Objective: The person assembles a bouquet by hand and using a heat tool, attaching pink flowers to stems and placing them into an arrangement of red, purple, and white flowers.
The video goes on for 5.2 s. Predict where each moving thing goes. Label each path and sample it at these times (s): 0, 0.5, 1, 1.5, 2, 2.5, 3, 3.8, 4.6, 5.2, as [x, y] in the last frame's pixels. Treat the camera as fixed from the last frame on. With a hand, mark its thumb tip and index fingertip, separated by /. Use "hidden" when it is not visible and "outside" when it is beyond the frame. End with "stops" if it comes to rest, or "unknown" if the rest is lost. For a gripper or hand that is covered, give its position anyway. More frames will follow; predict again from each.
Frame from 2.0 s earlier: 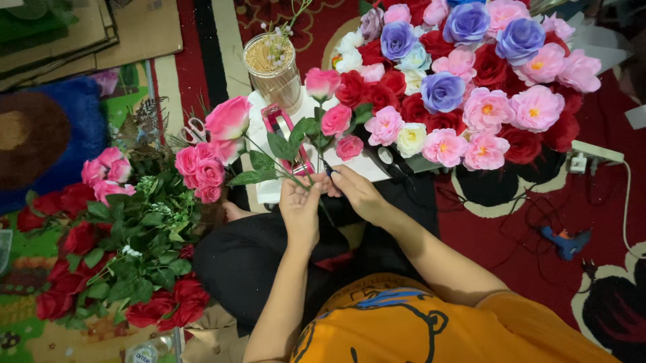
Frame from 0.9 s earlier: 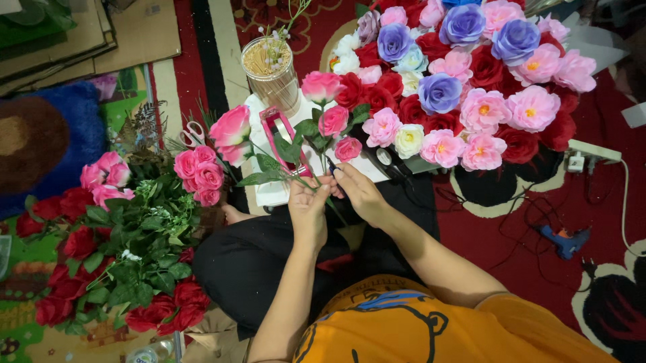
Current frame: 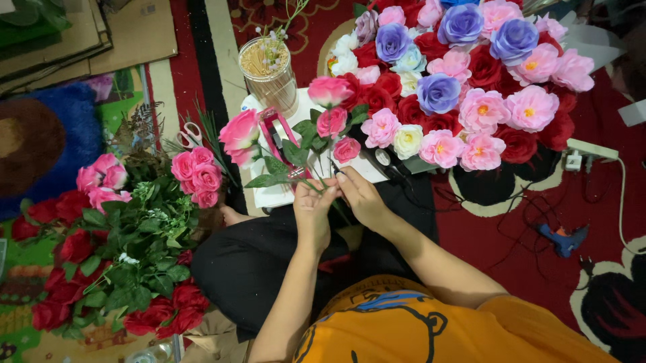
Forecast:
pink artificial rose sprig: [297, 149] [304, 153] [301, 140] [304, 136] [310, 133] [303, 129] [292, 116] [295, 120] [307, 124] [328, 132]
blue-handled cutting pliers: [337, 171] [340, 175] [348, 182] [348, 167] [347, 155] [348, 146] [345, 116] [324, 165] [332, 167] [349, 169]
left hand: [334, 186]/[320, 187] [337, 190]/[325, 191] [317, 190]/[321, 187] [308, 182]/[320, 180] [311, 184]/[323, 189] [309, 184]/[315, 183] [310, 181]/[312, 171] [308, 175]/[307, 168] [321, 174]/[320, 165] [340, 180]/[340, 174]
right hand: [342, 174]/[334, 185] [340, 174]/[338, 191] [349, 180]/[344, 194] [322, 181]/[331, 165] [320, 170]/[332, 156] [316, 156]/[332, 145] [311, 128]/[328, 115] [323, 170]/[312, 159] [332, 171]/[324, 164] [345, 166]/[342, 176]

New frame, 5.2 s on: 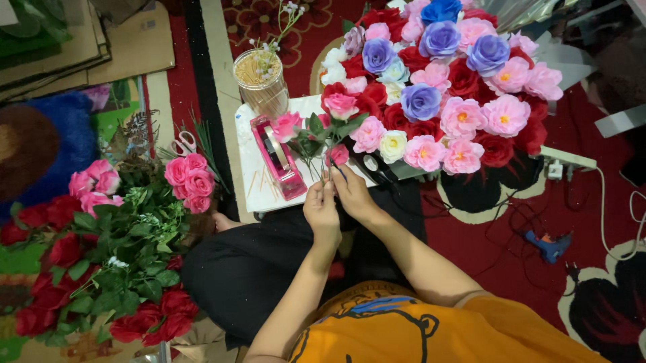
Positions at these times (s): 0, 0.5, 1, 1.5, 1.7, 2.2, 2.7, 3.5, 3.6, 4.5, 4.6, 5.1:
pink artificial rose sprig: [318, 136] [317, 137] [314, 140] [310, 140] [311, 139] [310, 144] [310, 142] [310, 143] [310, 145] [313, 153] [311, 152] [314, 148]
blue-handled cutting pliers: [337, 170] [337, 172] [334, 175] [329, 177] [328, 177] [328, 177] [327, 177] [329, 176] [330, 176] [334, 184] [332, 183] [330, 177]
left hand: [329, 182]/[329, 177] [327, 186]/[327, 180] [326, 188]/[326, 183] [324, 188]/[324, 183] [325, 188]/[326, 183] [323, 188]/[325, 186] [325, 191]/[325, 186] [328, 193]/[327, 186] stops
right hand: [333, 168]/[331, 178] [331, 169]/[333, 181] [329, 174]/[329, 184] [330, 179]/[322, 179] [330, 178]/[328, 179] [326, 173]/[329, 184] [327, 178]/[325, 183] [327, 177]/[331, 182] [328, 178]/[331, 184] [328, 187]/[325, 183] [328, 185]/[324, 182] [327, 178]/[331, 183]

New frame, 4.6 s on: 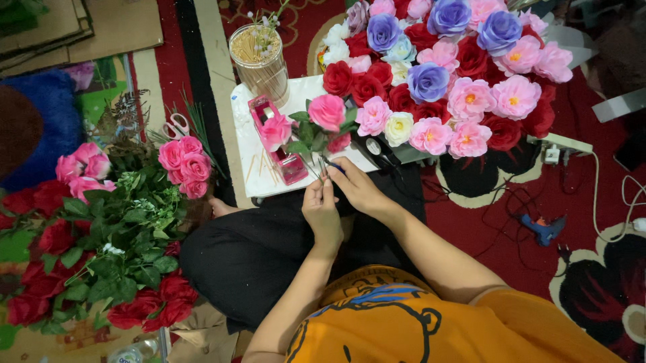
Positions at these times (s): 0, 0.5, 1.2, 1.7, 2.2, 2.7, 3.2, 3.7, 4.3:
pink artificial rose sprig: [313, 134] [315, 130] [304, 126] [317, 119] [312, 117] [317, 120] [324, 125] [325, 122] [318, 120]
blue-handled cutting pliers: [334, 166] [333, 160] [347, 157] [330, 159] [327, 159] [336, 161] [344, 160] [344, 159] [339, 157]
left hand: [328, 181]/[328, 175] [331, 180]/[330, 174] [315, 175]/[310, 167] [316, 176]/[310, 164] [313, 174]/[306, 162] [319, 170]/[313, 165] [322, 173]/[323, 166] [329, 170]/[307, 159] [327, 163]/[319, 161]
right hand: [331, 168]/[326, 166] [330, 161]/[333, 166] [347, 155]/[345, 172] [322, 158]/[317, 155] [320, 159]/[316, 163] [318, 162]/[316, 156] [325, 159]/[328, 158] [326, 157]/[329, 157] [334, 158]/[324, 144]

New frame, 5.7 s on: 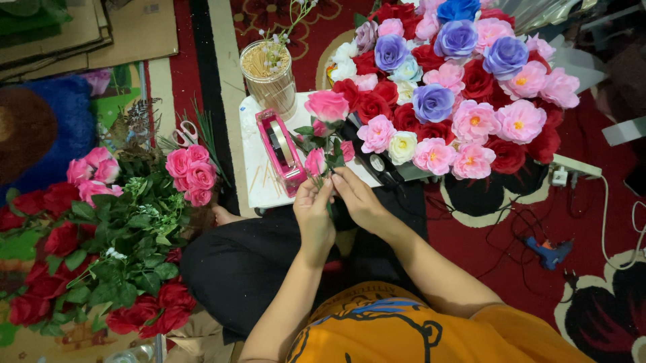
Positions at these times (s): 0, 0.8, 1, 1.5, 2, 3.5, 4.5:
blue-handled cutting pliers: [337, 175] [337, 177] [339, 179] [368, 181] [365, 180] [367, 181] [362, 171]
bare green stem piece: hidden [340, 217] [337, 217] [320, 225] hidden [231, 163] [231, 163]
left hand: [330, 179]/[323, 178] [334, 183]/[328, 181] [333, 185]/[327, 183] [315, 191]/[315, 183] [188, 99]/[173, 95] [312, 187]/[260, 162] [295, 139]/[284, 118]
right hand: [335, 176]/[322, 178] [333, 172]/[337, 187] [334, 176]/[336, 185] [369, 163]/[361, 156] [370, 170]/[359, 159] [357, 183]/[359, 175] [364, 174]/[363, 152]

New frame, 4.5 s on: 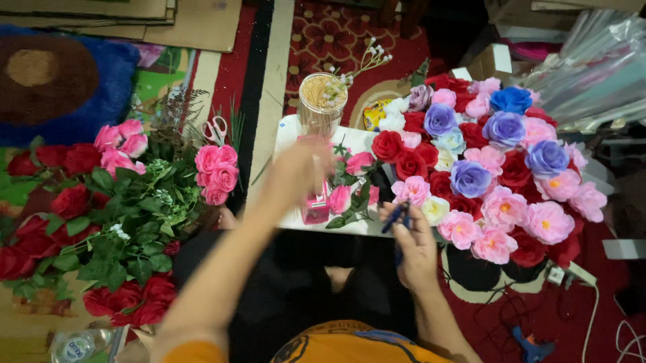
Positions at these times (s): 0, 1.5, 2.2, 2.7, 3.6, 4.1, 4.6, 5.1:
blue-handled cutting pliers: [397, 224] [370, 221] [329, 235] [342, 229] [323, 235] [324, 238] [319, 250] [332, 250]
bamboo skewer: hidden [319, 134] [311, 189] [292, 209] [312, 233] [315, 239] [312, 251] [293, 239]
left hand: [341, 174]/[338, 151] [323, 95]/[307, 109] [312, 206]/[306, 176] [300, 221]/[290, 185] [317, 237]/[313, 202] [319, 240]/[314, 206] [310, 250]/[309, 221] [294, 235]/[294, 204]
right hand: [398, 227]/[402, 205] [372, 234]/[357, 202] [331, 245]/[321, 223] [345, 228]/[336, 215] [328, 237]/[316, 232] [328, 243]/[320, 245] [321, 255]/[315, 258] [337, 256]/[326, 260]

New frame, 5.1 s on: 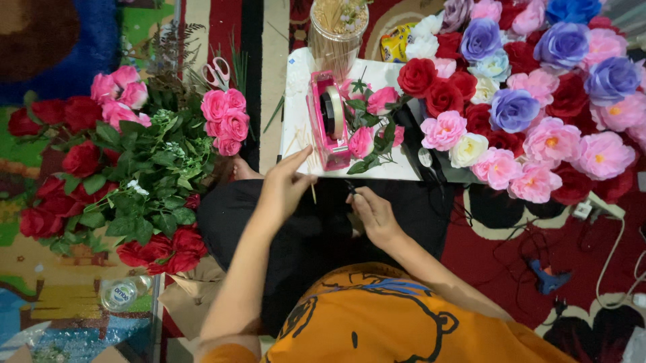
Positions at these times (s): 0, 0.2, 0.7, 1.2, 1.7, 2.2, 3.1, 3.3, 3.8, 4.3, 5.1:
blue-handled cutting pliers: [353, 192] [363, 191] [372, 189] [374, 192] [379, 197] [392, 206] [380, 190] [363, 168] [379, 166] [376, 186] [369, 175]
bamboo skewer: [312, 182] [309, 176] [306, 169] hidden hidden hidden hidden hidden hidden hidden hidden
bamboo skewer: hidden hidden hidden hidden hidden hidden hidden [330, 109] [374, 110] [357, 141] [359, 170]
left hand: [313, 178]/[311, 145] [310, 171]/[313, 144] [308, 164]/[309, 135] [308, 139]/[301, 119] [324, 15]/[329, 23] outside/[336, 3] [271, 79]/[271, 85] [328, 138]/[337, 148] [339, 143]/[332, 120] [359, 154]/[364, 132] [363, 176]/[364, 141]
right hand: [359, 197]/[348, 202] [369, 193]/[356, 201] [376, 191]/[362, 198] [379, 192]/[364, 201] [384, 199]/[370, 207] [397, 204]/[381, 210] [389, 185]/[365, 193] [367, 169]/[349, 154] [394, 160]/[363, 151] [382, 186]/[385, 219] [372, 180]/[357, 170]

